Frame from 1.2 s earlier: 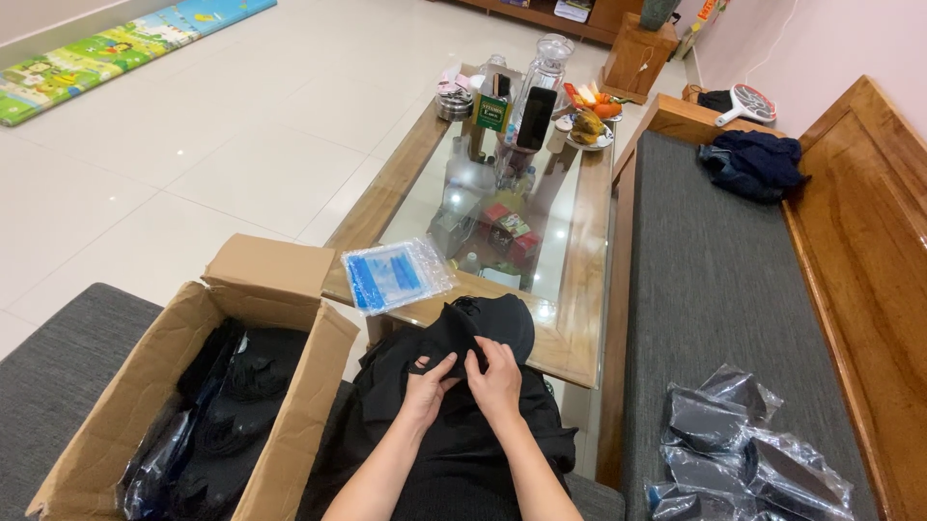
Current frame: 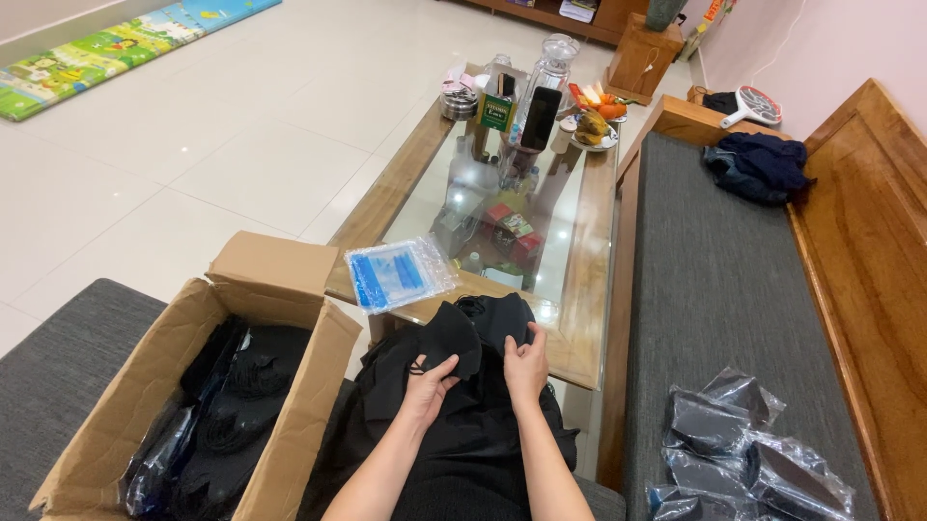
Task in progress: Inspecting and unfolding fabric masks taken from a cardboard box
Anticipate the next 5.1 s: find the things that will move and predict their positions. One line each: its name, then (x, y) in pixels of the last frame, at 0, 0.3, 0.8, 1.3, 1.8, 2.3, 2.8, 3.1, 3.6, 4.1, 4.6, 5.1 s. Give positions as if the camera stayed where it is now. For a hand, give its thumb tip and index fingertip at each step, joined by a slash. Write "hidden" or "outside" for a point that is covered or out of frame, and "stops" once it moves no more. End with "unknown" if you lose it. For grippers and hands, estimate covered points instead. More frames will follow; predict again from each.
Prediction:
black fabric mask: (449, 339) (451, 337) (458, 338) (462, 337) (446, 337) (506, 321) (506, 322) (506, 321) (508, 320) (508, 320) hidden hidden
black fabric mask: hidden hidden hidden hidden hidden (440, 338) (448, 338) (449, 337) (453, 338) (453, 352) (504, 321) hidden
left hand: (463, 352)/(448, 346) (465, 353)/(450, 348) (464, 359)/(457, 348) (463, 359)/(459, 354) (460, 359)/(451, 356) (448, 349)/(436, 350) (454, 354)/(430, 356) (453, 352)/(431, 353) (456, 355)/(444, 347) (454, 350)/(448, 348) (458, 352)/(452, 339) (463, 351)/(460, 337)
right hand: (512, 340)/(528, 328) (512, 338)/(517, 327) (475, 346)/(484, 331) (481, 346)/(487, 329) (475, 346)/(470, 336) (515, 338)/(521, 333) (513, 343)/(521, 329) (514, 342)/(520, 328) (498, 337)/(493, 336) (466, 352)/(460, 346) (513, 339)/(527, 329) (510, 337)/(542, 334)

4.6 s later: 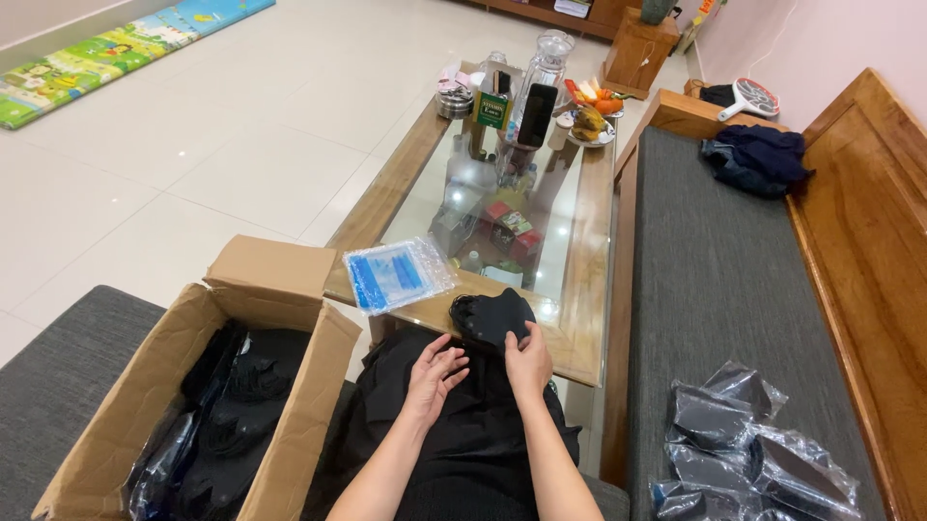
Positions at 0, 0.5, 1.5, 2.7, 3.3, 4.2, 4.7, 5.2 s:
stack of black fabric masks: (488, 320) (493, 319) (510, 311) (511, 319) (515, 320) (516, 320) (518, 322) (506, 318)
left hand: (456, 349)/(450, 336) (461, 348)/(457, 333) (491, 327)/(481, 274) (499, 334)/(514, 302) (503, 335)/(516, 304) (497, 333)/(521, 300) (497, 329)/(528, 297) (503, 323)/(471, 283)
right hand: (510, 334)/(524, 325) (507, 332)/(539, 329) (506, 335)/(550, 288) (510, 334)/(520, 316) (517, 333)/(522, 320) (515, 335)/(522, 313) (516, 332)/(523, 314) (509, 334)/(515, 320)

